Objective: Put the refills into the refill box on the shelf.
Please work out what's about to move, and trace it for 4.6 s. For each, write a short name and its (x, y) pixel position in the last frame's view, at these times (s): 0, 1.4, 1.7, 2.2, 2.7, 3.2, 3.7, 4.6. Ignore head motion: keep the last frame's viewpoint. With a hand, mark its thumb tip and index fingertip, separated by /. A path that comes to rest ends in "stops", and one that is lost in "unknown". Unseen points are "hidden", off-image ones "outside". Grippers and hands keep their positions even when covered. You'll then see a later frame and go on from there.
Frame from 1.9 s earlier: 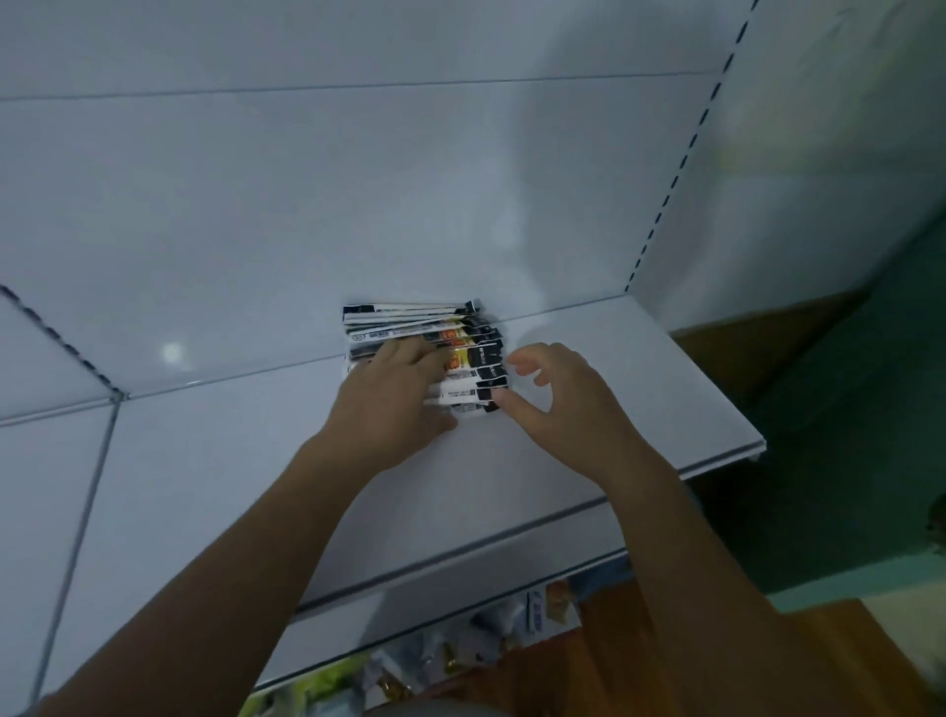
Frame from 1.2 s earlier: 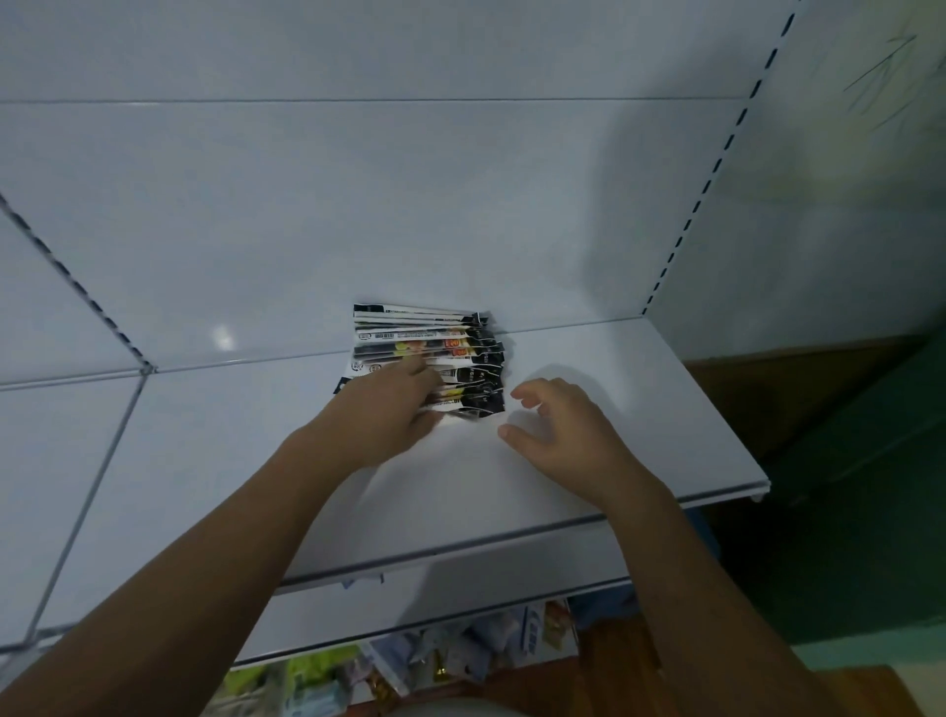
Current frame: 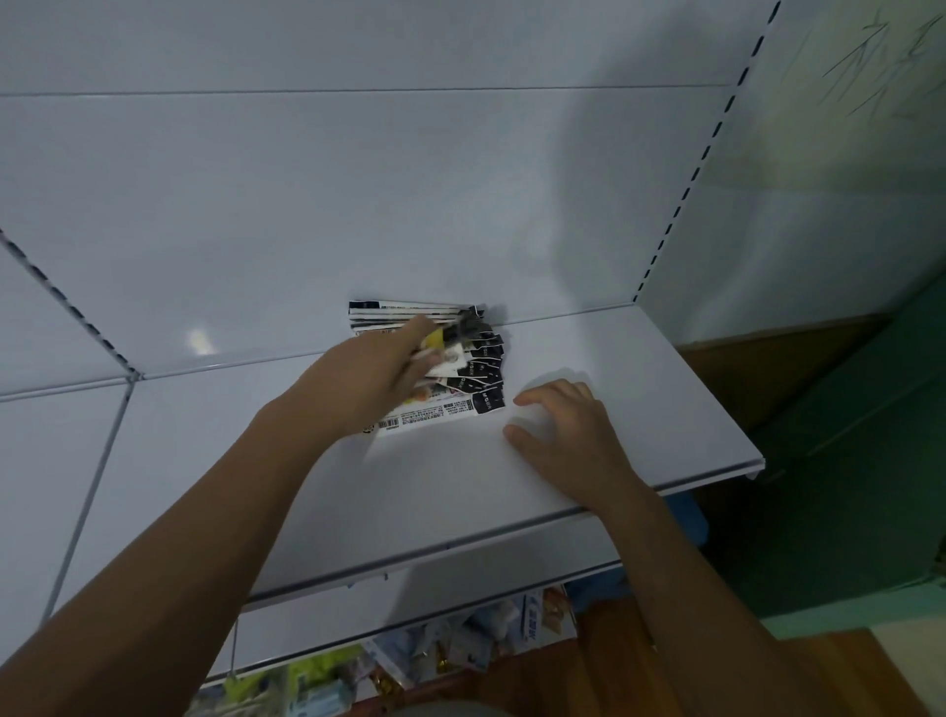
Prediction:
bunch of black and yellow refill packets: (426, 346) (402, 365) (400, 363) (398, 368) (394, 383) (400, 379) (388, 334) (44, 453)
bunch of white refill packets with black tops: (433, 414) (429, 427) (427, 422) (432, 420) (452, 406) (477, 384) (534, 355) (185, 441)
left hand: (444, 358)/(427, 343) (417, 384)/(407, 385) (423, 382)/(403, 382) (426, 387)/(405, 376) (414, 411)/(413, 380) (421, 408)/(414, 376) (413, 323)/(411, 340) (9, 386)/(97, 425)
right hand: (512, 426)/(518, 404) (458, 418)/(468, 367) (457, 414)/(463, 392) (462, 421)/(468, 400) (481, 411)/(479, 402) (501, 365)/(500, 368) (558, 300)/(534, 305) (213, 377)/(195, 410)

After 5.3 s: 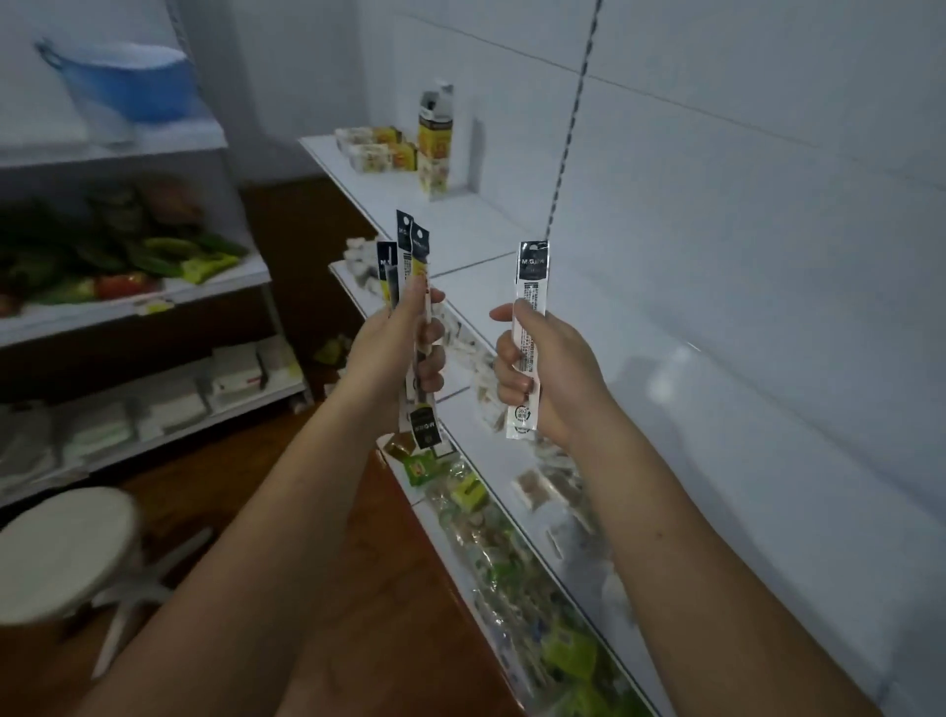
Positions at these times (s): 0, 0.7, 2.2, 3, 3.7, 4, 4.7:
bunch of black and yellow refill packets: (412, 325) (267, 189) (377, 73) (405, 92) (413, 105) stops
bunch of white refill packets with black tops: (526, 340) (342, 194) (388, 91) (419, 94) (453, 60) (438, 82) (442, 95)
left hand: (423, 278)/(442, 308) (268, 153)/(285, 176) (392, 65)/(386, 81) (412, 100)/(414, 98) (424, 113)/(431, 99) stops
right hand: (512, 313)/(494, 323) (338, 167)/(321, 185) (390, 78)/(381, 91) (426, 78)/(421, 92) (451, 56)/(450, 73) (434, 89)/(431, 99) (446, 77)/(442, 91)

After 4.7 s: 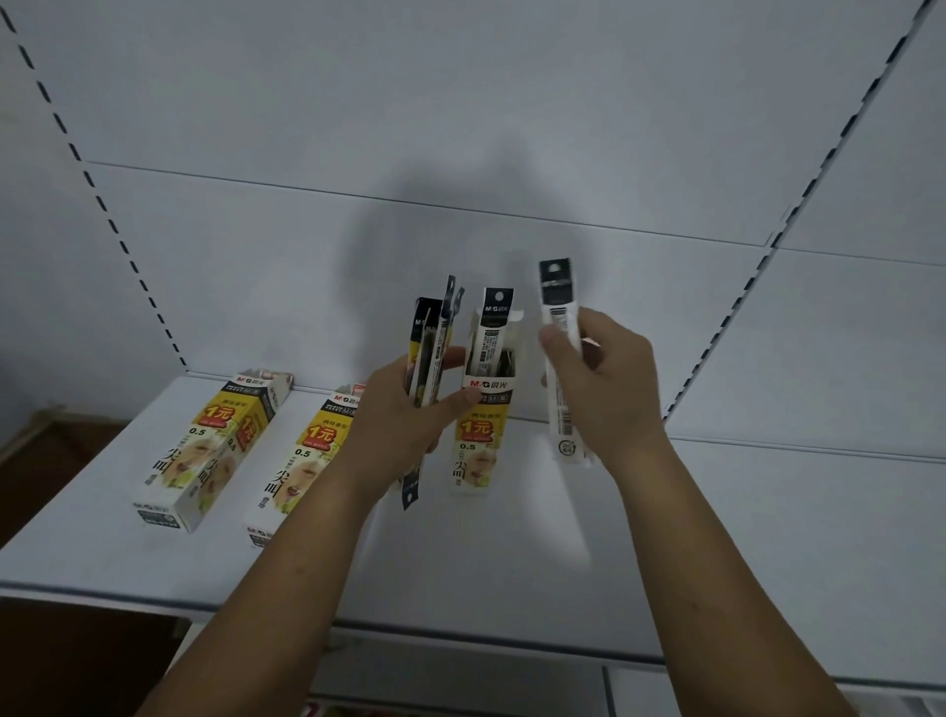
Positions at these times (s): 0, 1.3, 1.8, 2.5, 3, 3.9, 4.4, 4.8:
bunch of white refill packets with black tops: (563, 359) (583, 272) (511, 310) (521, 314) (535, 298) (514, 328) (495, 356) (496, 364)
right hand: (550, 323)/(541, 348) (594, 246)/(596, 255) (506, 289)/(515, 280) (519, 303)/(516, 293) (524, 303)/(529, 276) (517, 328)/(526, 300) (511, 354)/(503, 350) (505, 359)/(484, 344)

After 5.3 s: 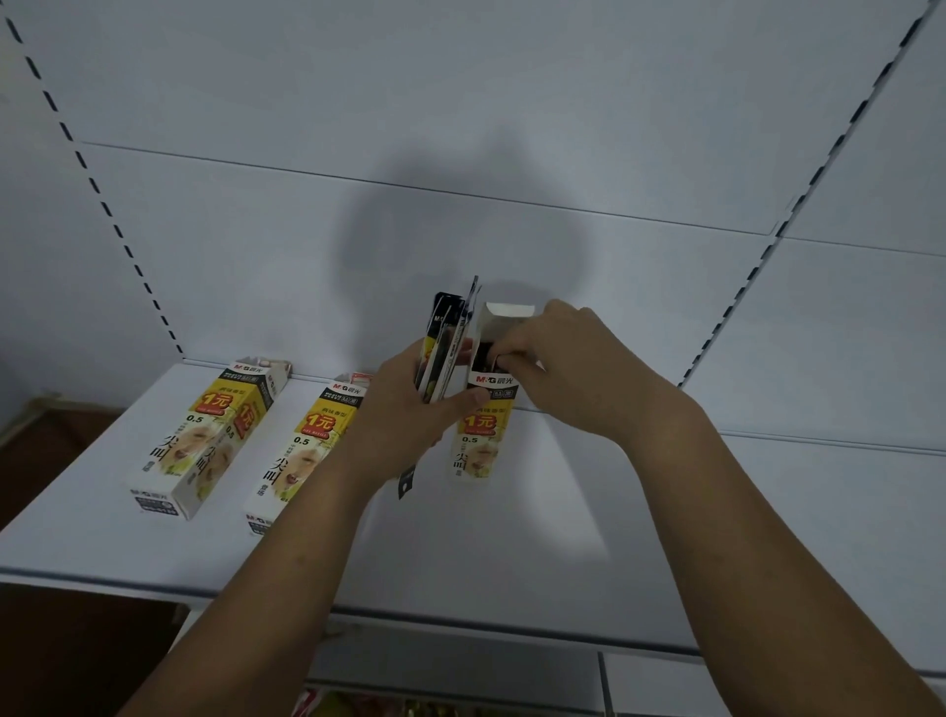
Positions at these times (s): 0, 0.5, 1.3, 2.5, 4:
bunch of black and yellow refill packets: (435, 378) (434, 378) (430, 381) (455, 387) (269, 430)
yellow refill box with white flap: (485, 404) (485, 403) (487, 404) (562, 368) (553, 363)
left hand: (481, 387)/(474, 349) (481, 386)/(474, 351) (482, 391)/(473, 350) (487, 378)/(487, 370) (319, 406)/(312, 414)
right hand: (503, 349)/(486, 369) (529, 334)/(502, 351) (528, 385)/(472, 339) (546, 403)/(548, 375) (334, 452)/(347, 391)

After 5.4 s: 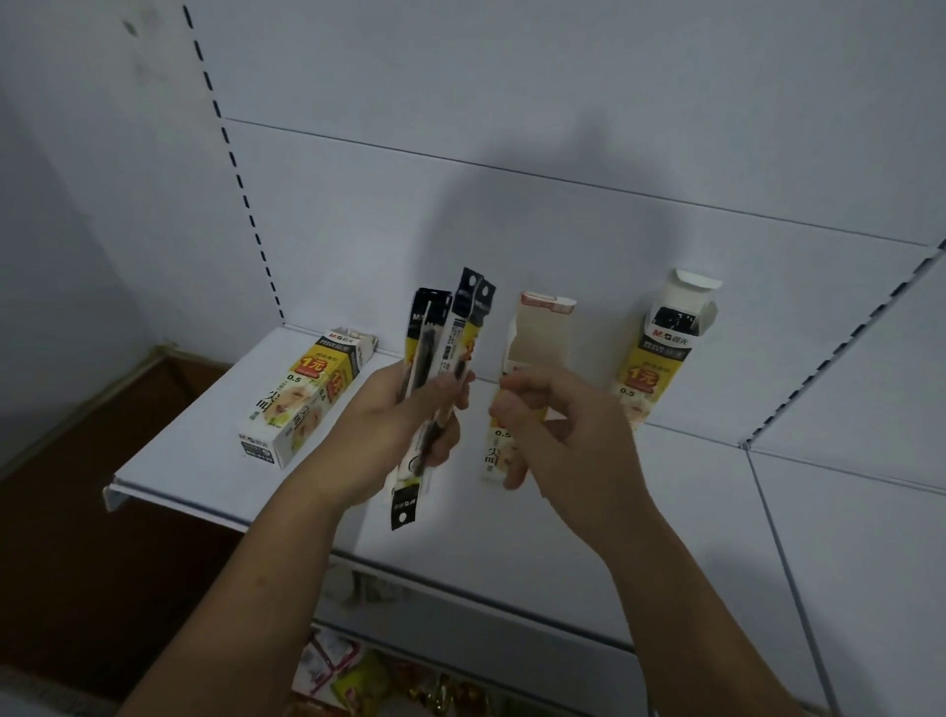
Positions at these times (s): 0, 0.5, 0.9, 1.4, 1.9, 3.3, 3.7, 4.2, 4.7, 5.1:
bunch of black and yellow refill packets: (427, 392) (405, 410) (411, 399) (469, 372) (451, 372) (456, 423) (421, 403) (439, 410) (476, 402) (425, 370)
pair of refill packets: hidden (462, 378) (595, 332) (619, 268) hidden hidden hidden hidden hidden hidden
white refill packet with black top: hidden hidden hidden hidden hidden (508, 425) (654, 277) hidden hidden hidden
black and yellow refill packet: hidden hidden hidden hidden hidden hidden hidden hidden (509, 429) (505, 378)
left hand: (456, 372)/(461, 401) (450, 410)/(465, 388) (448, 381)/(454, 406) (523, 386)/(516, 358) (502, 351)/(492, 349) (492, 412)/(508, 429) (455, 374)/(471, 394) (455, 380)/(491, 391) (510, 399)/(525, 427) (464, 346)/(468, 385)
right hand: (507, 395)/(503, 386) (463, 389)/(461, 389) (589, 331)/(589, 344) (602, 264)/(610, 272) (554, 336)/(578, 315) (525, 395)/(517, 406) (697, 243)/(678, 261) (557, 322)/(582, 284) (557, 366)/(552, 372) (564, 400)/(573, 388)

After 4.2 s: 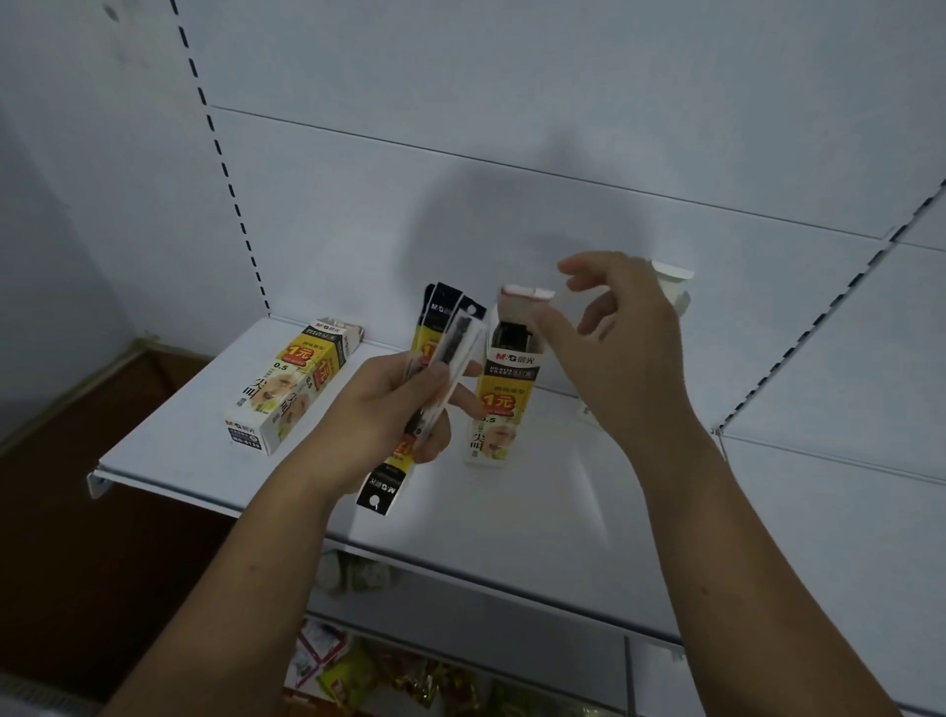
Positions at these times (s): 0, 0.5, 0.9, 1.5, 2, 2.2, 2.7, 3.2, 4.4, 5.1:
bunch of black and yellow refill packets: (424, 392) (460, 383) (411, 353) (458, 377) (438, 370) (435, 378) (426, 345) (448, 353) (450, 352) (442, 372)
black and yellow refill packet: hidden (492, 408) (488, 360) (524, 364) (504, 369) (505, 373) (655, 210) (495, 232) (568, 226) hidden
white refill packet with black top: hidden hidden hidden hidden (463, 399) (457, 418) (604, 266) (538, 289) hidden hidden
left hand: (440, 362)/(475, 374) (493, 380)/(508, 407) (448, 330)/(452, 367) (473, 365)/(496, 385) (472, 362)/(482, 390) (477, 374)/(475, 433) (487, 356)/(469, 319) (501, 372)/(491, 332) (504, 371)/(488, 325) (452, 363)/(485, 377)
right hand: (538, 306)/(561, 270) (538, 348)/(533, 354) (544, 380)/(552, 369) (525, 363)/(517, 344) (499, 378)/(500, 350) (498, 374)/(486, 363) (623, 237)/(618, 282) (522, 280)/(543, 300) (546, 271)/(551, 272) (529, 354)/(520, 351)

